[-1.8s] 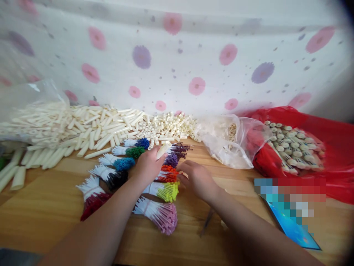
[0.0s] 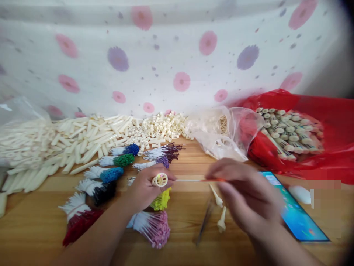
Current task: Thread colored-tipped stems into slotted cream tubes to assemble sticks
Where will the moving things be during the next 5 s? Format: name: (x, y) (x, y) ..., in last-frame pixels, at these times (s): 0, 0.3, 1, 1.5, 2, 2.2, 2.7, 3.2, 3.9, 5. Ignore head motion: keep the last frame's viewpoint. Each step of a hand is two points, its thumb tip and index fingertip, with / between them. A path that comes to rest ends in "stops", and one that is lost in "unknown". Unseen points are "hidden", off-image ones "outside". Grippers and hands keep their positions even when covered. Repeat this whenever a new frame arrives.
slotted cream tube: (160, 180) (160, 187) (166, 190) (175, 184) (174, 178) (174, 177) (148, 155) (146, 156) (173, 188) (174, 191)
orange-tipped stem: (202, 180) (196, 183) (182, 191) (180, 185) (175, 178) (174, 177) hidden hidden hidden hidden
purple-tipped stem: hidden hidden hidden hidden hidden hidden hidden hidden (189, 182) (212, 204)
left hand: (174, 182)/(176, 183) (173, 182)/(175, 185) (174, 182)/(175, 181) (174, 188)/(176, 172) (173, 183)/(171, 170) (171, 181)/(170, 170) (151, 157)/(151, 155) (149, 158)/(150, 155) (177, 192)/(176, 198) (180, 189)/(181, 186)

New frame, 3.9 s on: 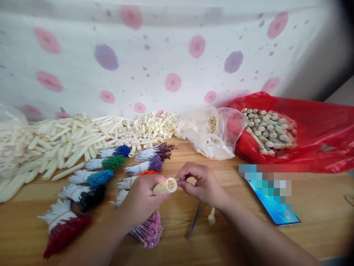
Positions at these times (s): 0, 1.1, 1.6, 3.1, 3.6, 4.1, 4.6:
slotted cream tube: (165, 187) (166, 190) (169, 190) (136, 159) (148, 160) (136, 156) (139, 166)
purple-tipped stem: (180, 180) (199, 196) (178, 188) hidden hidden hidden hidden
left hand: (169, 190)/(168, 197) (171, 187)/(173, 184) (171, 188)/(171, 183) (141, 160)/(140, 160) (147, 163)/(149, 160) (139, 157)/(140, 157) (154, 167)/(155, 166)
right hand: (181, 184)/(178, 182) (203, 210)/(201, 199) (188, 192)/(177, 186) (183, 160)/(180, 161) (165, 157)/(164, 158) (160, 156)/(160, 158) (166, 164)/(171, 169)

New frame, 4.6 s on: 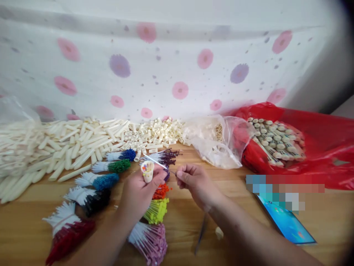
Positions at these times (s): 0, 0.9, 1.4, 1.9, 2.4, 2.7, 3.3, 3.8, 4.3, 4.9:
slotted cream tube: (147, 171) (134, 166) (156, 182) (163, 189) (165, 189) (171, 186) (173, 182) (173, 180) (159, 179) (108, 150)
brown-tipped stem: (161, 166) (156, 170) (199, 171) (194, 194) (186, 188) (178, 187) (175, 182) (175, 179) hidden hidden
left hand: (162, 173)/(162, 172) (162, 169)/(159, 170) (166, 179)/(164, 183) (175, 183)/(169, 191) (172, 184)/(169, 184) (174, 196)/(174, 180) (171, 185)/(171, 177) (171, 185)/(167, 174) (160, 177)/(156, 180) (111, 155)/(116, 152)
right hand: (175, 171)/(178, 176) (173, 186)/(171, 177) (217, 188)/(214, 179) (205, 204)/(200, 211) (195, 196)/(191, 195) (185, 192)/(184, 192) (185, 183)/(183, 186) (184, 180)/(183, 183) (187, 159)/(184, 160) (120, 158)/(122, 152)

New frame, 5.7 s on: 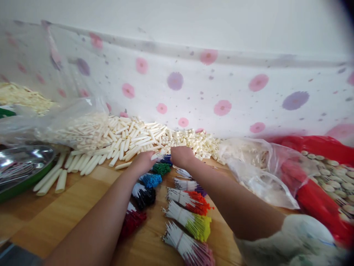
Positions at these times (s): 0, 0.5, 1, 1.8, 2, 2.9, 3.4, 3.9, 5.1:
slotted cream tube: (157, 156) (214, 185) (213, 190) (207, 195) (215, 202) (221, 212) (229, 206) (230, 206) (152, 153)
dark blue-tipped stem: hidden hidden (234, 196) (288, 216) (331, 244) (290, 229) (257, 218) (238, 208) hidden
left hand: (157, 159)/(158, 158) (223, 201)/(217, 205) (229, 200)/(222, 200) (224, 195)/(221, 198) (225, 200)/(224, 205) (230, 206)/(228, 211) (229, 207)/(229, 195) (226, 203)/(227, 194) (159, 157)/(156, 159)
right hand: (171, 157)/(173, 155) (225, 201)/(224, 201) (243, 200)/(238, 188) (307, 219)/(305, 215) outside (298, 252)/(320, 243) (262, 221)/(262, 221) (258, 215)/(257, 218) (177, 166)/(173, 168)

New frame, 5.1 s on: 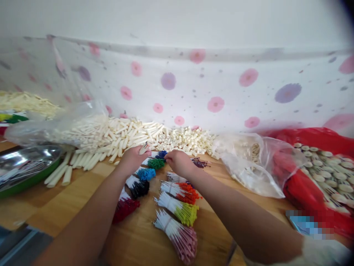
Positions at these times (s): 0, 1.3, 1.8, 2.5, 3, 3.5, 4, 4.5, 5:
slotted cream tube: (144, 149) (203, 170) (201, 181) (209, 196) (209, 197) (209, 197) (211, 192) (216, 191) (214, 187)
green-tipped stem: hidden (213, 191) (217, 189) (256, 209) (246, 204) (246, 203) (229, 194) (220, 191) (218, 187)
left hand: (151, 153)/(150, 154) (215, 185)/(209, 191) (214, 191)/(211, 195) (216, 197)/(219, 192) (216, 196)/(218, 193) (216, 197)/(218, 193) (219, 198)/(211, 188) (217, 194)/(212, 186) (215, 192)/(209, 183)
right hand: (168, 160)/(165, 162) (228, 185)/(223, 176) (220, 188)/(218, 187) (272, 233)/(278, 225) (260, 222)/(258, 214) (257, 220)/(256, 212) (235, 199)/(232, 196) (235, 194)/(233, 197) (234, 191)/(229, 194)

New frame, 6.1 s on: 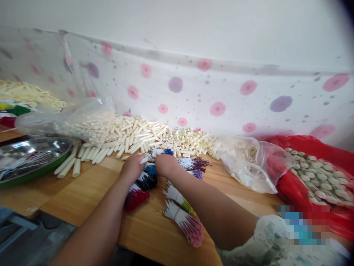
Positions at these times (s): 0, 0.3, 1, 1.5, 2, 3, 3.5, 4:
slotted cream tube: (145, 159) (145, 159) (207, 176) (203, 173) (206, 185) (208, 192) (216, 186) (215, 182)
light blue-tipped stem: hidden hidden (214, 184) (223, 184) (277, 200) (244, 191) (228, 188) (219, 182)
left hand: (146, 161)/(147, 162) (146, 161)/(146, 161) (212, 186)/(207, 188) (217, 188)/(212, 193) (217, 184)/(211, 187) (214, 187)/(210, 191) (219, 189)/(214, 181) (217, 184)/(210, 178)
right hand: (153, 167)/(155, 163) (156, 166)/(158, 165) (216, 183)/(216, 184) (224, 187)/(224, 185) (291, 215)/(301, 211) (247, 199)/(249, 194) (233, 192)/(232, 189) (232, 188)/(228, 185)

